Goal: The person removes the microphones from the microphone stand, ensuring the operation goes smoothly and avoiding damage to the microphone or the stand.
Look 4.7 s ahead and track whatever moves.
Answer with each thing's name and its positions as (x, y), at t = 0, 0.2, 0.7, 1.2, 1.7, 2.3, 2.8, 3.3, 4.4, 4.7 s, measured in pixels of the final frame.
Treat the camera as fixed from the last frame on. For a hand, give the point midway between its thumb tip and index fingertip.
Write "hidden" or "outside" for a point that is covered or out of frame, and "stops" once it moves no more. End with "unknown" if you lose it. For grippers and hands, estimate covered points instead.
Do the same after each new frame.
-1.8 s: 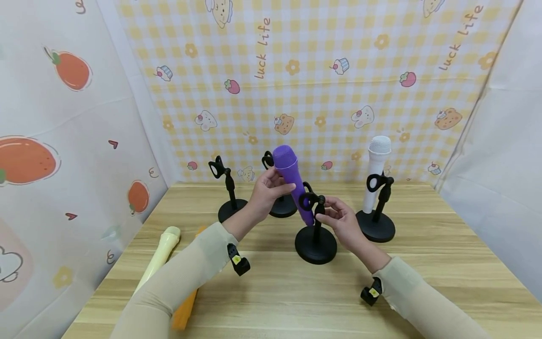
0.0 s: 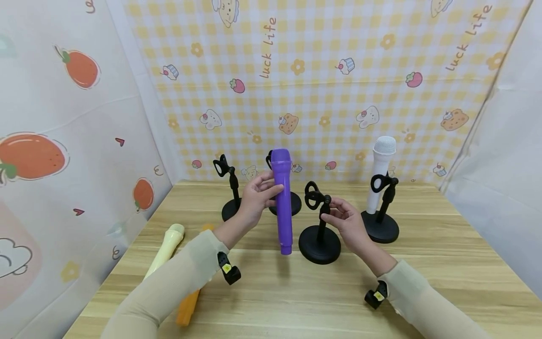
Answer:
purple microphone: (284, 202) (283, 203) (279, 208) (274, 214) (269, 221) (262, 234) (258, 245) (253, 251) (250, 266) (249, 267)
black microphone stand: (322, 229) (322, 229) (322, 229) (323, 225) (325, 215) (324, 205) (323, 198) (324, 191) (325, 188) (326, 187)
left hand: (278, 180) (276, 182) (273, 186) (269, 192) (264, 198) (259, 211) (255, 220) (252, 227) (250, 243) (249, 243)
right hand: (322, 209) (322, 209) (323, 209) (325, 204) (328, 194) (326, 183) (324, 174) (324, 168) stops

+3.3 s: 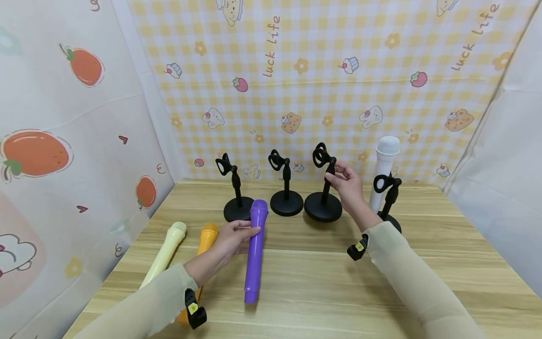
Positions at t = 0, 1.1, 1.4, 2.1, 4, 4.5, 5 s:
purple microphone: (255, 250) (252, 268) (252, 270) (251, 269) hidden (254, 274) (244, 278)
left hand: (254, 226) (252, 242) stops

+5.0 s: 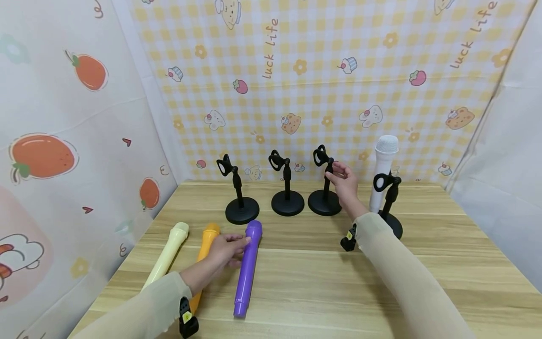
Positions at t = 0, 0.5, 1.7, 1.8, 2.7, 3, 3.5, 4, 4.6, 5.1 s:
left hand: (243, 239) (241, 225) (273, 200) (277, 198) (313, 191) (321, 189) (335, 183) (356, 177) (371, 163) (379, 161)
right hand: (327, 167) (331, 173) (339, 191) (339, 192) (355, 199) (363, 199) (383, 199) (399, 193) (392, 191) (389, 191)

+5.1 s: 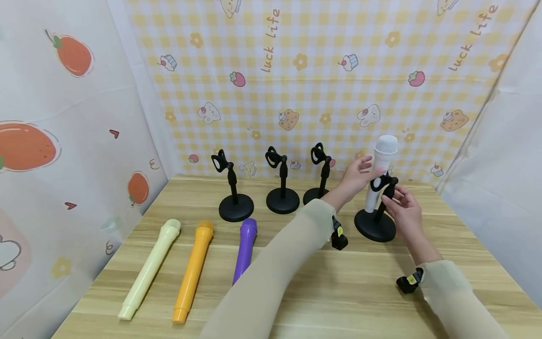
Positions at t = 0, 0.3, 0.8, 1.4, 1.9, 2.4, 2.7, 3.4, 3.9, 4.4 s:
white microphone: (378, 174) (378, 174) (379, 174) (378, 174) (377, 174) (376, 174) (373, 175) (368, 179) (365, 184) (361, 190)
black microphone stand: (381, 209) (383, 210) (384, 211) (383, 209) (382, 209) (382, 209) (382, 211) (379, 217) (378, 227) (376, 232)
left hand: (377, 161) (382, 161) (383, 162) (381, 162) (380, 162) (378, 162) (377, 163) (371, 166) (367, 171) (362, 179)
right hand: (386, 191) (385, 190) (386, 189) (386, 189) (385, 190) (384, 190) (383, 191) (378, 196) (377, 202) (373, 208)

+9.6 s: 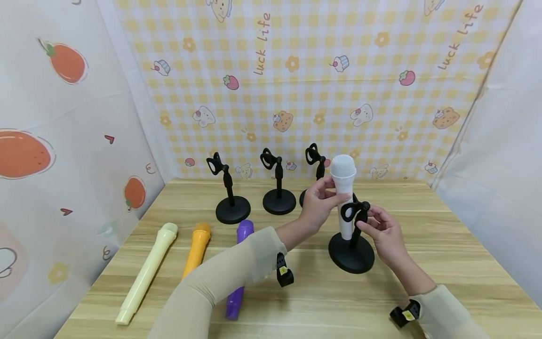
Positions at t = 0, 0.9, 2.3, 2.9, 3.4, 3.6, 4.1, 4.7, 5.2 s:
white microphone: (345, 198) (343, 197) (328, 197) (327, 203) (323, 211) (321, 214) (317, 222) (308, 229) (304, 239)
black microphone stand: (355, 236) (355, 236) (356, 237) (356, 237) (356, 237) (356, 237) (356, 236) (363, 228) (366, 220)
left hand: (344, 188) (341, 188) (323, 186) (323, 189) (321, 193) (321, 196) (317, 201) (308, 207) (304, 215)
right hand: (358, 216) (357, 217) (358, 217) (360, 218) (360, 218) (361, 218) (361, 217) (369, 210) (374, 200)

